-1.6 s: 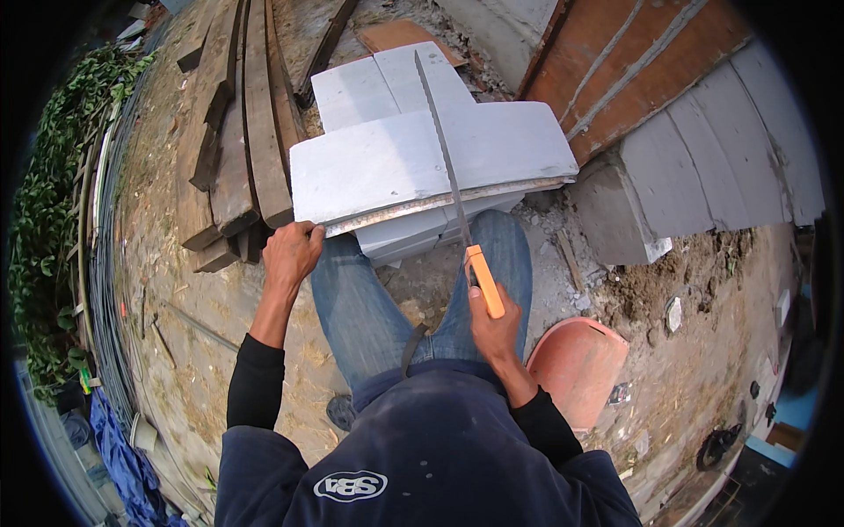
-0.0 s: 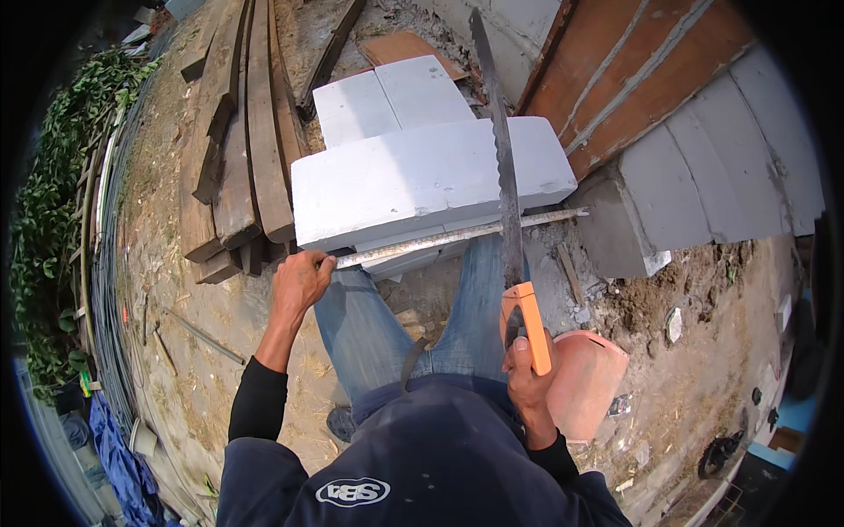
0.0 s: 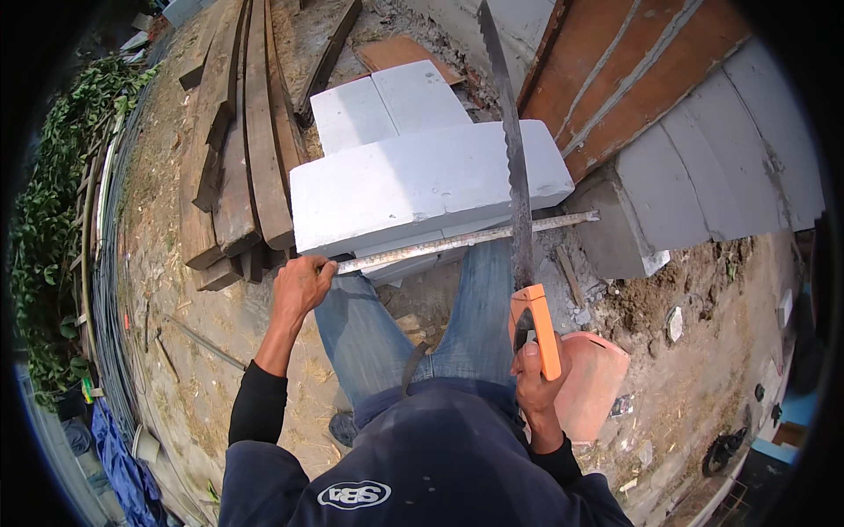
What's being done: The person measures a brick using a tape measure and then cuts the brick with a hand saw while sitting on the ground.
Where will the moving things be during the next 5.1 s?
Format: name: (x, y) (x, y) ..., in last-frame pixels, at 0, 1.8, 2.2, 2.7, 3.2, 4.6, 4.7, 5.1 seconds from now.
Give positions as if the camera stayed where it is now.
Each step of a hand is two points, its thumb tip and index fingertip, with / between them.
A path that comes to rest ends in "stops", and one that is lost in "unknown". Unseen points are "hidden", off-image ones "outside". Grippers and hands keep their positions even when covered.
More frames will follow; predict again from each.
hand saw with orange handle: (520, 211) (441, 191) (443, 190) (445, 192) (445, 193) (444, 185) stops
yellow and black tape measure: (327, 269) (308, 181) (307, 181) (307, 180) (307, 180) (251, 344) (220, 349) (181, 236)
left hand: (330, 263)/(323, 264) (309, 175)/(302, 180) (308, 175)/(301, 180) (307, 176)/(301, 180) (305, 176)/(299, 179) (275, 339)/(250, 328) (237, 335)/(217, 335) (188, 226)/(177, 229)
right hand: (528, 341)/(523, 348) (487, 269)/(487, 277) (488, 270)/(487, 276) (488, 273)/(486, 279) (484, 272)/(486, 280) (518, 245)/(509, 266) (518, 246)/(509, 267) (492, 273)/(489, 285)

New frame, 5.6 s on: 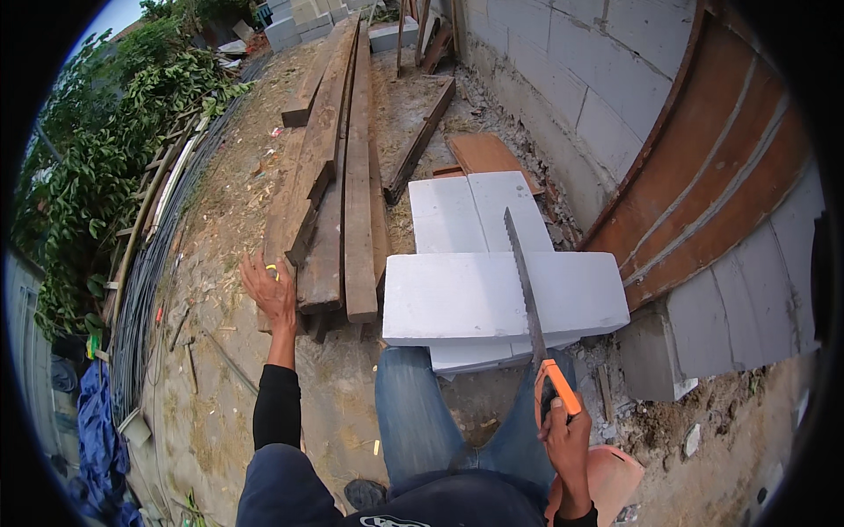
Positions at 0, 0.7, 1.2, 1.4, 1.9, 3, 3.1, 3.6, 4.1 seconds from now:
hand saw with orange handle: (534, 321) (535, 325) (537, 318) (542, 315) (532, 314) (540, 336) (538, 350) (538, 393) (538, 389)
left hand: (286, 260)/(270, 250) (488, 256)/(474, 250) (494, 252)/(481, 251) (494, 256)/(482, 256) (490, 259)/(477, 258) (484, 274)/(471, 255) stops
right hand: (557, 399)/(550, 406) (551, 412)/(546, 418) (573, 388)/(566, 399) (585, 389)/(579, 392) (564, 397)/(570, 389) (555, 404)/(565, 392) (553, 424)/(562, 411) (544, 479)/(555, 466) (541, 471)/(552, 458)

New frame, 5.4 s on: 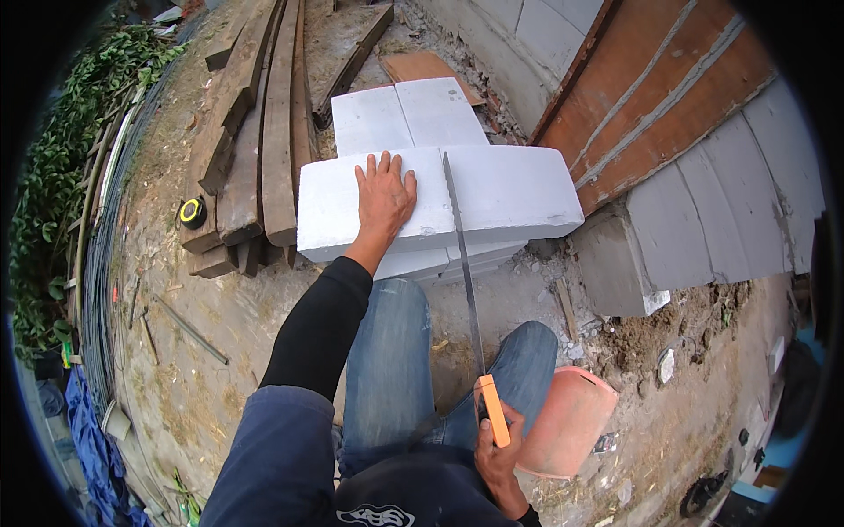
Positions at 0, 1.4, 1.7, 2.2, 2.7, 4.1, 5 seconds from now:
hand saw with orange handle: (471, 300) (469, 302) (452, 223) (455, 222) (453, 217) (458, 248) (468, 299)
right hand: (483, 403)/(499, 388) (479, 412)/(496, 392) (471, 325)/(485, 301) (473, 321)/(488, 296) (472, 320)/(485, 295) (476, 358)/(490, 332) (483, 403)/(496, 378)

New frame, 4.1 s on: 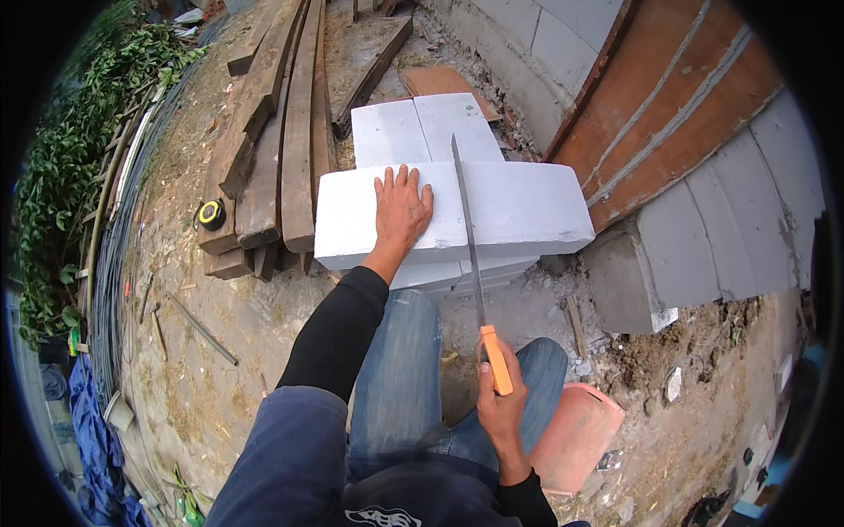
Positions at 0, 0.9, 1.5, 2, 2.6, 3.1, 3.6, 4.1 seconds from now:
hand saw with orange handle: (473, 263) (480, 313) (476, 258) (471, 243) (468, 239) (471, 245) stops
right hand: (485, 371)/(500, 347) (490, 416)/(504, 392) (484, 370)/(499, 345) (486, 352)/(498, 325) (484, 342)/(494, 315) (484, 352)/(499, 323) stops

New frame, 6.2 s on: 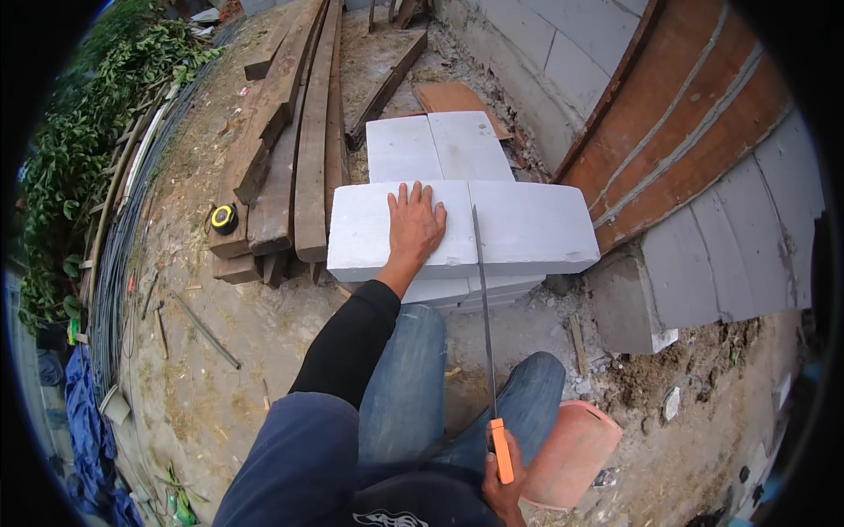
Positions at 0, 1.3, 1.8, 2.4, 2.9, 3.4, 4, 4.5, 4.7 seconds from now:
hand saw with orange handle: (488, 343) (475, 288) (479, 332) (483, 311) (494, 285) (489, 266) (484, 299) (488, 323) (480, 264)
left hand: (440, 207)/(428, 188) (431, 205)/(419, 188) (420, 203)/(409, 187) (424, 198)/(413, 182) (428, 201)/(418, 185) (442, 203)/(431, 184) stops
right hand: (491, 436)/(508, 414) (482, 387)/(495, 362) (474, 397)/(493, 368) (466, 400)/(485, 370) (467, 376)/(490, 343) (486, 360)/(500, 334) (492, 395)/(506, 370) (491, 421)/(505, 396) (486, 368)/(497, 343)

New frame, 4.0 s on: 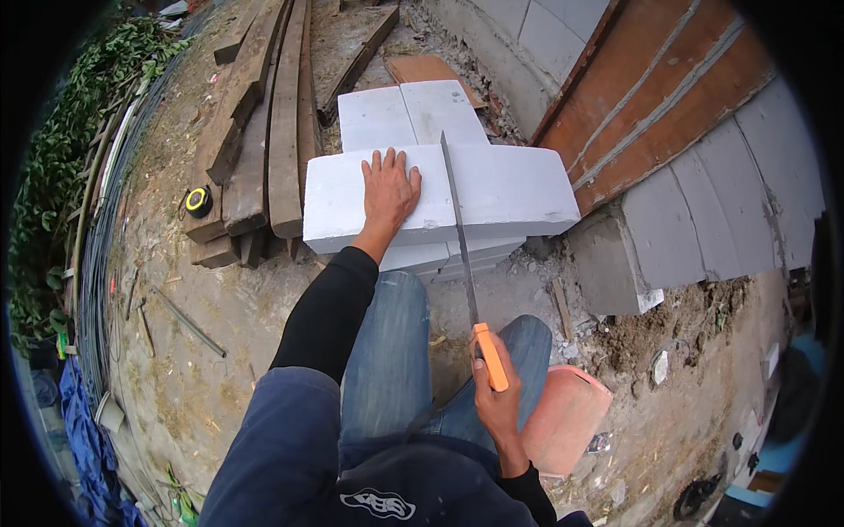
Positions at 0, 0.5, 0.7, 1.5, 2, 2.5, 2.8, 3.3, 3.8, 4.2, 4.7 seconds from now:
hand saw with orange handle: (466, 261) (471, 286) (459, 226) (461, 241) (463, 240) (578, 385) (518, 399) (512, 412) (581, 366) (478, 242) (469, 259)
left hand: (414, 170)/(400, 153) (416, 169)/(404, 152) (413, 170)/(400, 152) (415, 170)/(401, 153) (415, 170)/(402, 153) (380, 169)/(366, 150) (286, 235)/(277, 239) (305, 221)/(310, 228) (304, 222)/(316, 228) (358, 187)/(339, 177) (381, 184)/(365, 173)
right hand: (480, 360)/(492, 333) (481, 387)/(493, 360) (472, 333)/(482, 306) (473, 350)/(488, 324) (474, 346)/(490, 320) (545, 468)/(560, 447) (499, 451)/(519, 434) (481, 444)/(497, 435) (535, 459)/(535, 464) (490, 344)/(496, 359) (488, 355)/(491, 370)

